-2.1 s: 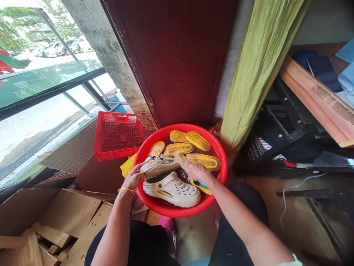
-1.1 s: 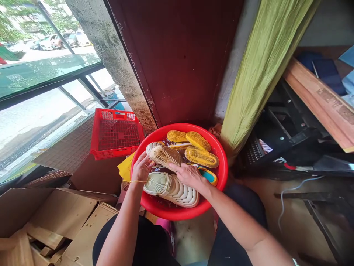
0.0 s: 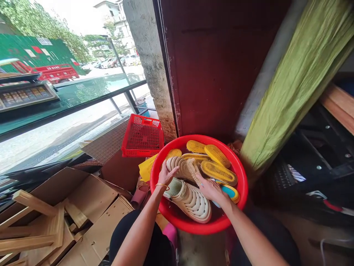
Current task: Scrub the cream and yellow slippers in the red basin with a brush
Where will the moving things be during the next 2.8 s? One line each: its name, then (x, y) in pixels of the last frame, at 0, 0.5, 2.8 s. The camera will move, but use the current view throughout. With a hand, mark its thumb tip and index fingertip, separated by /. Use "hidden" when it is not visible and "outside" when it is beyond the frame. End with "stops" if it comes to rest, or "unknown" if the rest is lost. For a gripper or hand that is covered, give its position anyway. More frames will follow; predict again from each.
scrubbing brush: (195, 173) (208, 162) hidden
cream clog slipper: (184, 168) (176, 166) (197, 183)
left hand: (179, 167)/(171, 161) (159, 158)/(158, 156) (192, 186)/(192, 169)
right hand: (202, 186)/(196, 175) (204, 171)/(208, 160) unknown

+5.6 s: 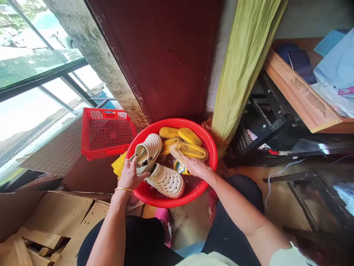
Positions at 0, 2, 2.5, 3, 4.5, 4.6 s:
scrubbing brush: (180, 157) (181, 138) (186, 138) (170, 153) (188, 150) hidden
cream clog slipper: (165, 180) (174, 162) (171, 164) (176, 164) (167, 164) (165, 164)
left hand: (146, 167)/(138, 156) (162, 148)/(178, 155) (182, 161)/(183, 163) (187, 168)/(185, 169) (182, 168)/(180, 159) (181, 168)/(180, 159)
right hand: (188, 166)/(182, 157) (190, 151)/(184, 143) (192, 152)/(187, 143) (186, 161)/(179, 153) (195, 162)/(191, 152) unknown

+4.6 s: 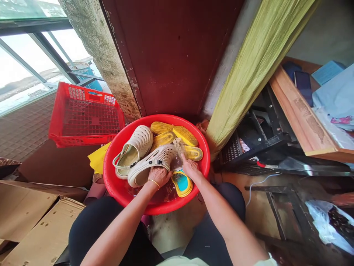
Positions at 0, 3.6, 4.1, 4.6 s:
scrubbing brush: hidden (176, 149) (175, 148) (178, 156)
cream clog slipper: (153, 165) (157, 160) (160, 163) (164, 165)

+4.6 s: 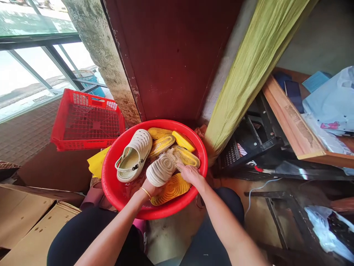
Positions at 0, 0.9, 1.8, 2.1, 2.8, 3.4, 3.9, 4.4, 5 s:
scrubbing brush: (176, 160) (170, 154) (152, 160) (167, 154) (171, 159) (175, 163) (182, 150) (181, 156) (178, 157)
cream clog slipper: (162, 169) (123, 170) (141, 171) (143, 170) (141, 156) (154, 153) (138, 143) (150, 145) (172, 164)
yellow slipper with blue insole: (187, 157) (187, 157) (187, 157) (187, 157) (187, 157) (187, 157) (187, 157) (187, 157) (174, 169)
left hand: (175, 179)/(172, 167) (151, 177)/(154, 171) (160, 182)/(161, 177) (158, 182)/(157, 177) (116, 160)/(120, 154) (118, 160)/(125, 152) (113, 150)/(124, 145) (144, 150)/(148, 151) (176, 178)/(170, 165)
right hand: (184, 172)/(177, 164) (174, 168)/(171, 158) (170, 174)/(161, 166) (174, 169)/(169, 160) unknown

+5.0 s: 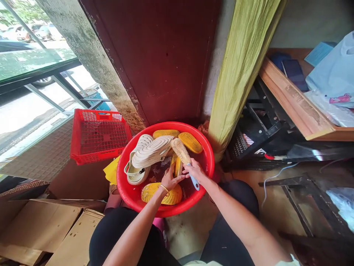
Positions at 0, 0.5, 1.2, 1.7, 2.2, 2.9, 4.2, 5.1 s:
scrubbing brush: (183, 155) (192, 152) (178, 148) (169, 160) (175, 165) (181, 153) (179, 149) (167, 154)
yellow slipper with blue insole: (177, 166) (183, 169) (176, 163) (179, 160) (180, 164) (181, 170) (157, 186) (158, 170)
left hand: (183, 175)/(176, 164) (165, 175)/(169, 170) (169, 172)/(169, 163) (172, 170)/(172, 169) unknown
right hand: (184, 167)/(184, 162) (191, 162)/(194, 151) (184, 164)/(178, 154) (182, 173)/(174, 162) (184, 175)/(177, 164) (189, 164)/(183, 154) (179, 161)/(179, 147) (178, 166)/(175, 154)

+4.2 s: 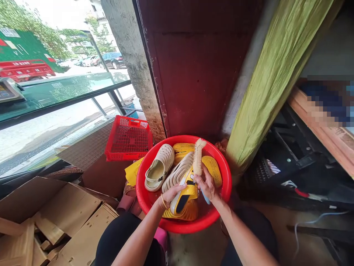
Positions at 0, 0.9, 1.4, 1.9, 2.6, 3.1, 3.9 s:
scrubbing brush: (198, 163) (185, 166) (181, 167) (197, 160) (188, 170) (187, 177) (180, 185)
yellow slipper with blue insole: (185, 192) (176, 180) (177, 182) (178, 185) (170, 168) (181, 171) (158, 157)
left hand: (188, 184)/(194, 184) (173, 173)/(181, 176) unknown
right hand: (197, 175)/(198, 162) (194, 180)/(192, 167) (191, 185)/(187, 172) (200, 176)/(198, 164) (195, 187)/(192, 174) (189, 188)/(186, 175) (190, 198)/(188, 181)

